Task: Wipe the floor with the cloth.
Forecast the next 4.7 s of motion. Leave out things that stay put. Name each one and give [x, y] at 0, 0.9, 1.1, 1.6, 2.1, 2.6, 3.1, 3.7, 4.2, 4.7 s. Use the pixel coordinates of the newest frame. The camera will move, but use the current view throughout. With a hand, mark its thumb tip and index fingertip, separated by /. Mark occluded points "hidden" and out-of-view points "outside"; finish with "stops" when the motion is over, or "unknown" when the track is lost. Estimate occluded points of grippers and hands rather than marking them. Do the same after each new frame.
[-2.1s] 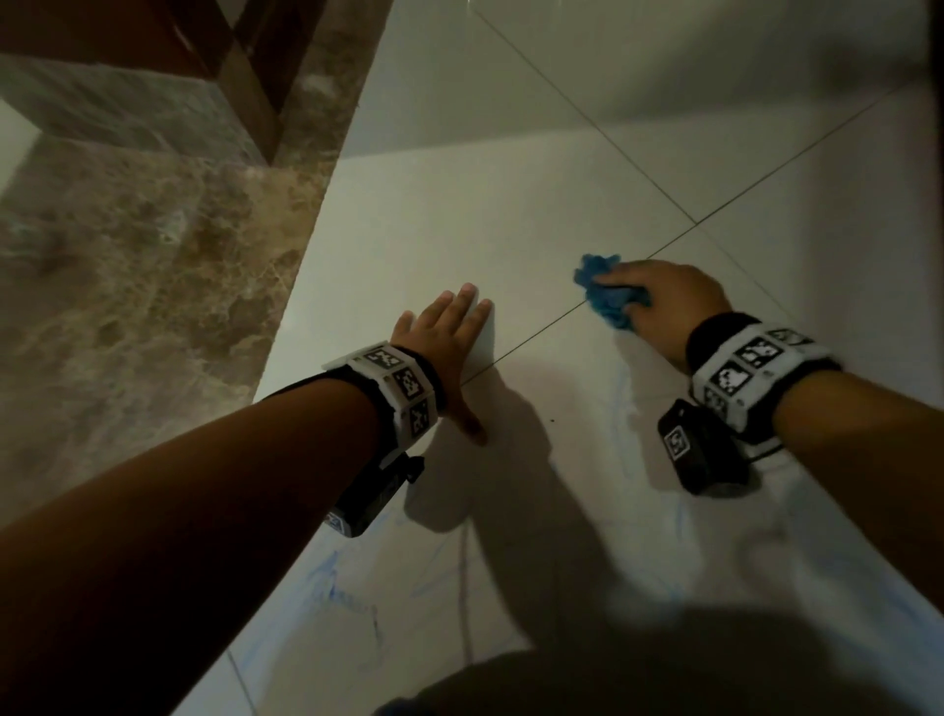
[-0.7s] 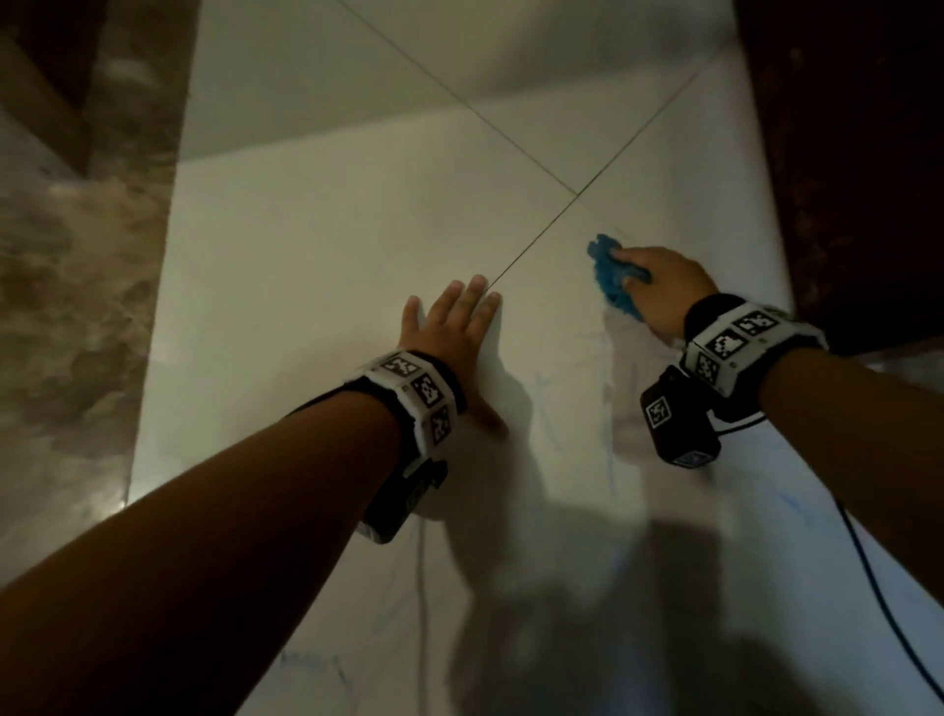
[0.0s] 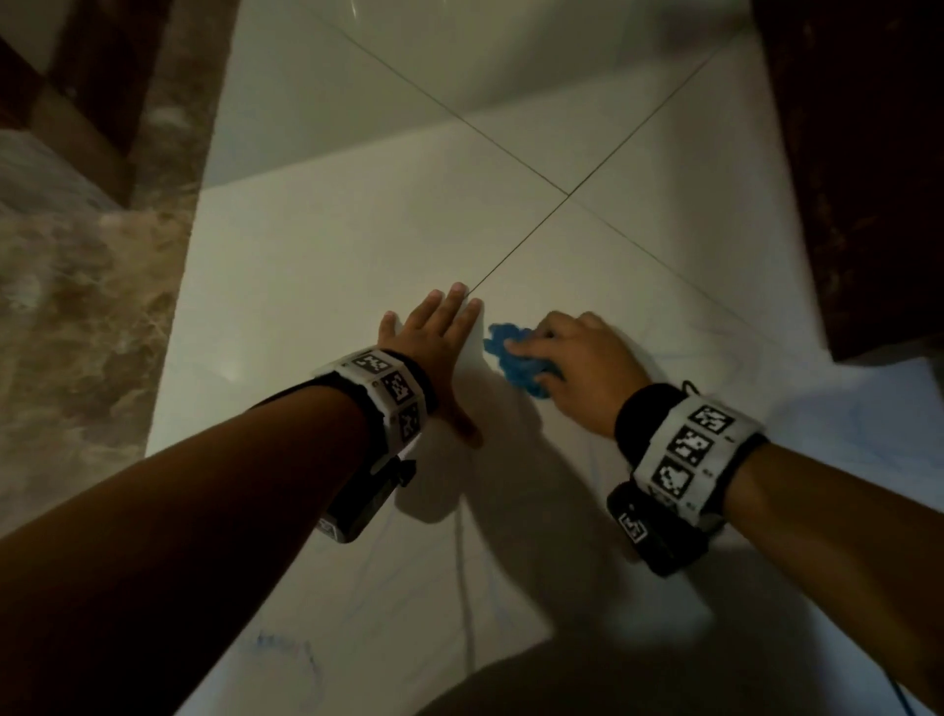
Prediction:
blue cloth: [519, 360] [501, 358] [530, 320] [496, 364] [502, 362] [571, 307] [603, 299] [621, 303] [580, 347] [580, 362]
left hand: [479, 442]/[474, 297] [478, 441]/[471, 304] [471, 449]/[472, 306] [469, 447]/[468, 308] [469, 448]/[466, 308] [467, 450]/[462, 311] [504, 443]/[498, 305] [538, 450]/[535, 309] stops
right hand: [541, 366]/[509, 338] [522, 357]/[491, 335] [539, 324]/[526, 300] [517, 370]/[483, 344] [521, 359]/[488, 337] [583, 316]/[558, 291] [632, 313]/[601, 285] [624, 325]/[614, 293] [592, 368]/[568, 338] [599, 379]/[570, 351]

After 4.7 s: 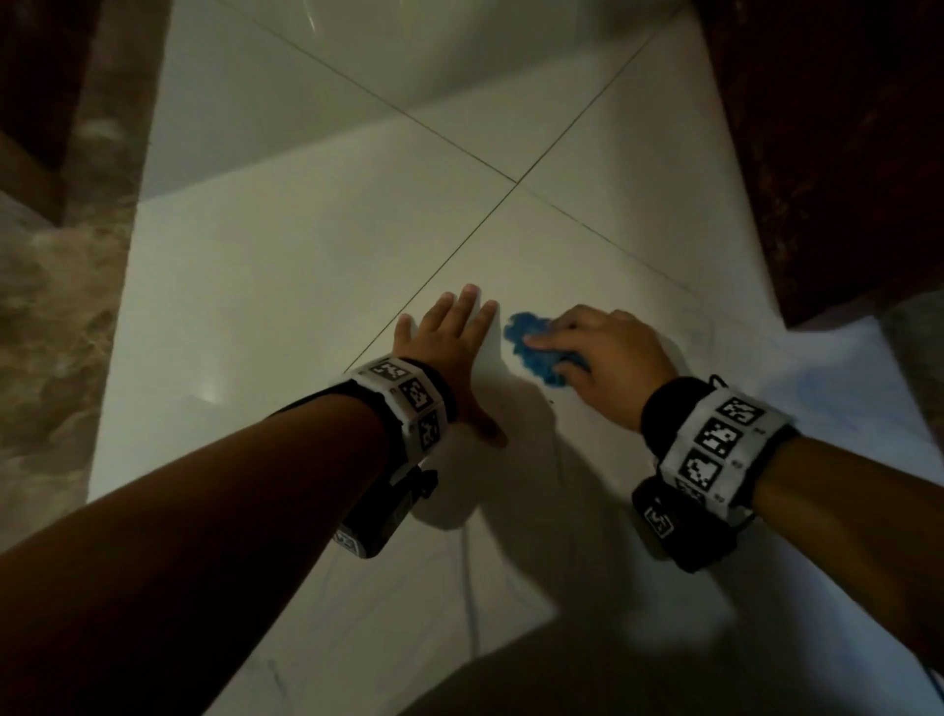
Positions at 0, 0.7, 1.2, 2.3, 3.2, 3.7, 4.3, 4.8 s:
blue cloth: [538, 348] [594, 307] [617, 296] [612, 335] [600, 365] [535, 347] [579, 291] [628, 293]
left hand: [502, 440]/[490, 297] [502, 442]/[489, 299] [501, 443]/[489, 300] [505, 443]/[488, 301] [506, 444]/[487, 303] [468, 461]/[450, 315] stops
right hand: [558, 363]/[528, 338] [612, 318]/[584, 294] [634, 310]/[611, 282] [638, 349]/[606, 328] [618, 382]/[593, 353] [552, 354]/[527, 330] [592, 297]/[570, 272] [639, 307]/[620, 280]

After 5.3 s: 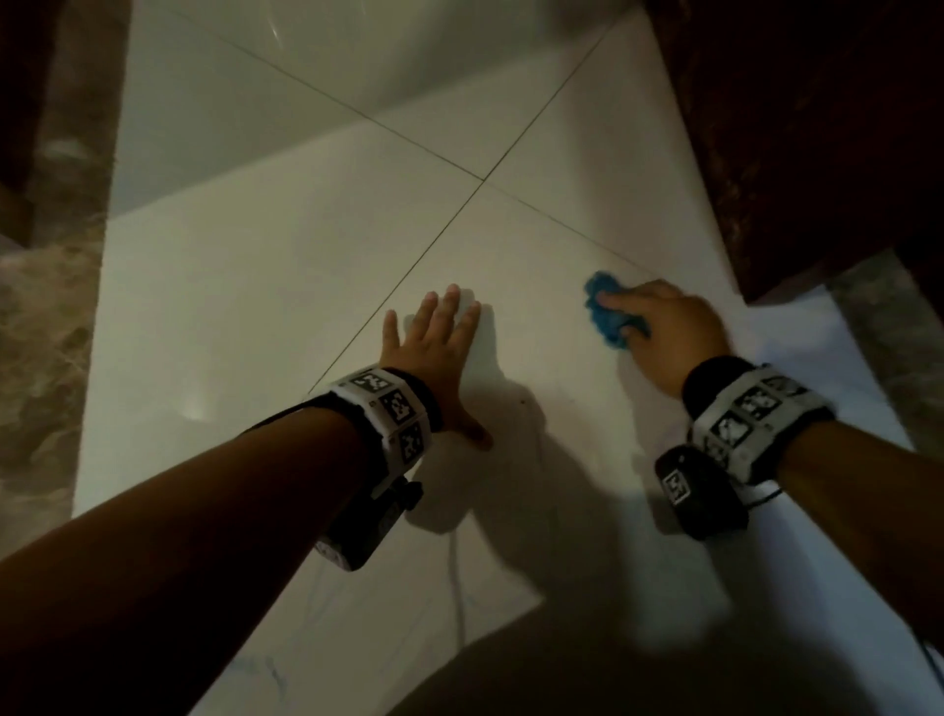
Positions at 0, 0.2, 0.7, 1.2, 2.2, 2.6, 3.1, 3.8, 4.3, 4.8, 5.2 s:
blue cloth: [611, 309] [561, 360] [582, 345] [624, 326] [479, 309] [398, 367] [368, 367] [371, 311] [171, 459] [153, 479] [176, 534]
left hand: [492, 441]/[474, 297] [510, 448]/[501, 306] [508, 448]/[503, 306] [505, 447]/[500, 308] [395, 463]/[374, 320] [395, 463]/[372, 319] [335, 483]/[288, 348] [198, 564]/[124, 428] [159, 600]/[88, 455] [143, 635]/[75, 480] [145, 636]/[77, 477]
right hand: [629, 326]/[601, 300] [597, 370]/[556, 352] [615, 357]/[578, 336] [643, 341]/[614, 314] [495, 316]/[468, 296] [422, 373]/[374, 351] [395, 368]/[350, 350] [373, 312]/[365, 293] [180, 457]/[147, 453] [169, 473]/[124, 472] [192, 524]/[152, 523]

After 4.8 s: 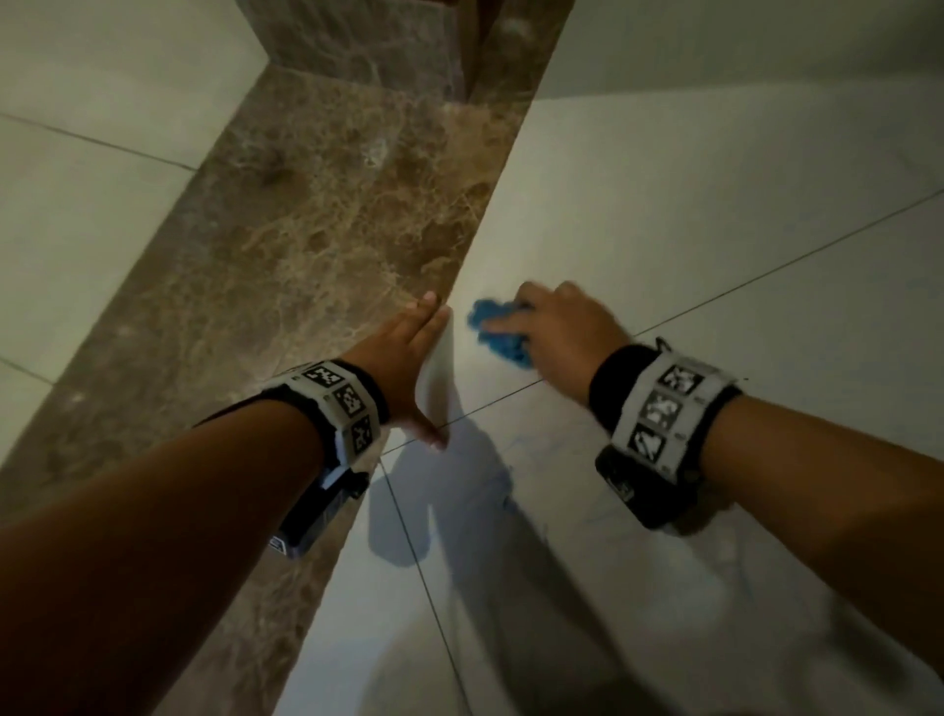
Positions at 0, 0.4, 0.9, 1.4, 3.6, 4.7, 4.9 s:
blue cloth: [501, 331] [503, 383] [570, 335] [626, 316] [649, 345] [689, 325] [601, 430]
left hand: [450, 446]/[445, 301] [449, 447]/[445, 300] [494, 458]/[508, 308] [491, 456]/[508, 306] [575, 466]/[584, 311] [564, 478]/[579, 324] [564, 476]/[578, 323]
right hand: [518, 333]/[482, 314] [521, 383]/[489, 365] [583, 341]/[554, 317] [643, 321]/[611, 296] [665, 350]/[641, 323] [703, 336]/[671, 304] [628, 434]/[581, 411]

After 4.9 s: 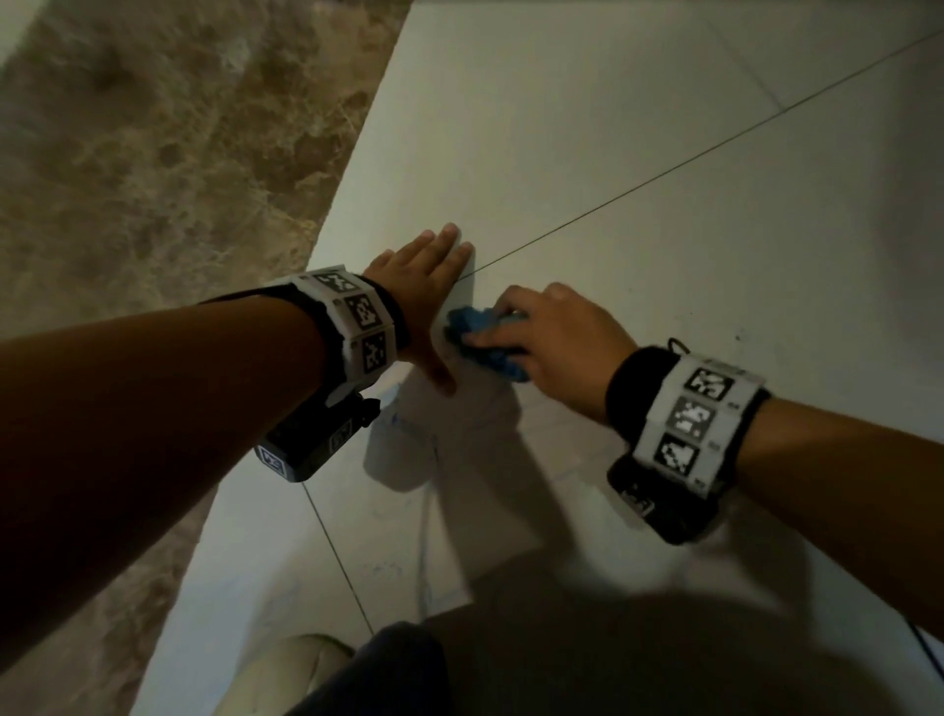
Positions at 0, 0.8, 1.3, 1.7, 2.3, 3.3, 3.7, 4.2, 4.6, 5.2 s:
blue cloth: [487, 341] [501, 331] [501, 319] [583, 275] [572, 280] [607, 246] [612, 257] [637, 252] [637, 267] [542, 322]
left hand: [454, 389]/[464, 239] [453, 390]/[465, 239] [455, 390]/[465, 238] [517, 391]/[530, 239] [513, 398]/[527, 250] [511, 401]/[517, 254] [516, 395]/[527, 246] [509, 399]/[521, 252] [505, 400]/[519, 252] [499, 402]/[519, 252]
right hand: [512, 343]/[467, 324] [522, 333]/[477, 313] [529, 312]/[488, 288] [599, 281]/[567, 253] [591, 282]/[569, 258] [625, 253]/[595, 226] [622, 266]/[600, 238] [642, 257]/[634, 235] [647, 278]/[620, 248] [564, 339]/[528, 312]

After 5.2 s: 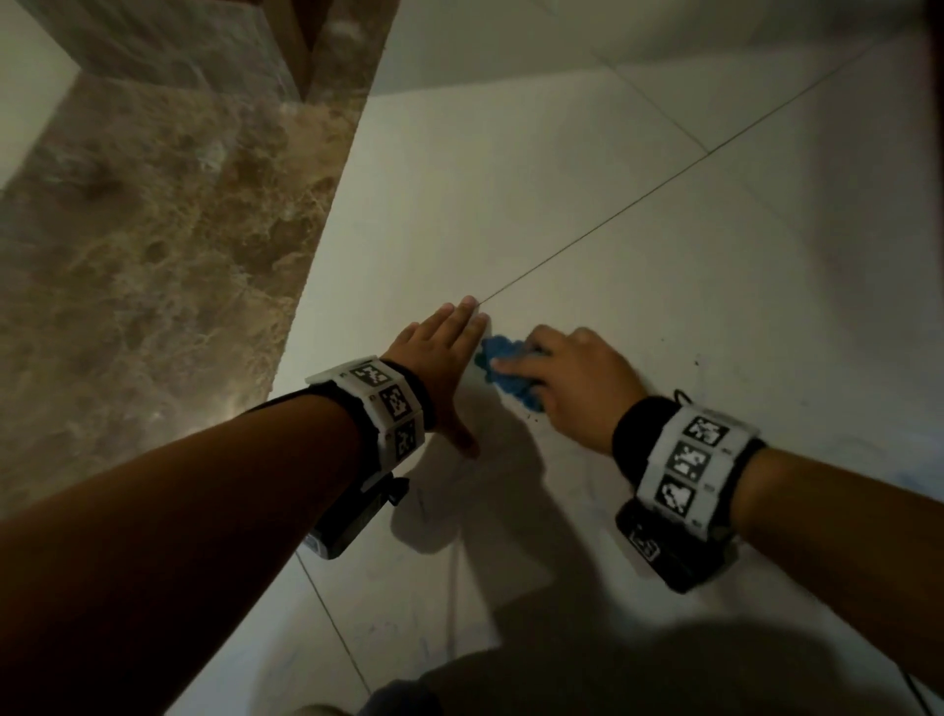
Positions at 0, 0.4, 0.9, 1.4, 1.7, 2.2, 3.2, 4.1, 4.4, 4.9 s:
blue cloth: [510, 371] [499, 376] [517, 387] [565, 380] [596, 334] [581, 347] [559, 391] [561, 394] [609, 323] [640, 333]
left hand: [478, 451]/[483, 308] [477, 454]/[479, 312] [491, 454]/[482, 309] [551, 460]/[539, 314] [544, 460]/[539, 313] [540, 456]/[539, 313] [541, 457]/[540, 313] [544, 454]/[540, 312] [592, 442]/[582, 296] [575, 448]/[576, 303]
right hand: [533, 384]/[496, 362] [515, 385]/[474, 361] [541, 394]/[499, 373] [572, 383]/[550, 364] [603, 342]/[579, 316] [590, 359]/[561, 333] [584, 403]/[541, 378] [589, 404]/[547, 384] [630, 340]/[602, 312] [659, 353]/[633, 319]

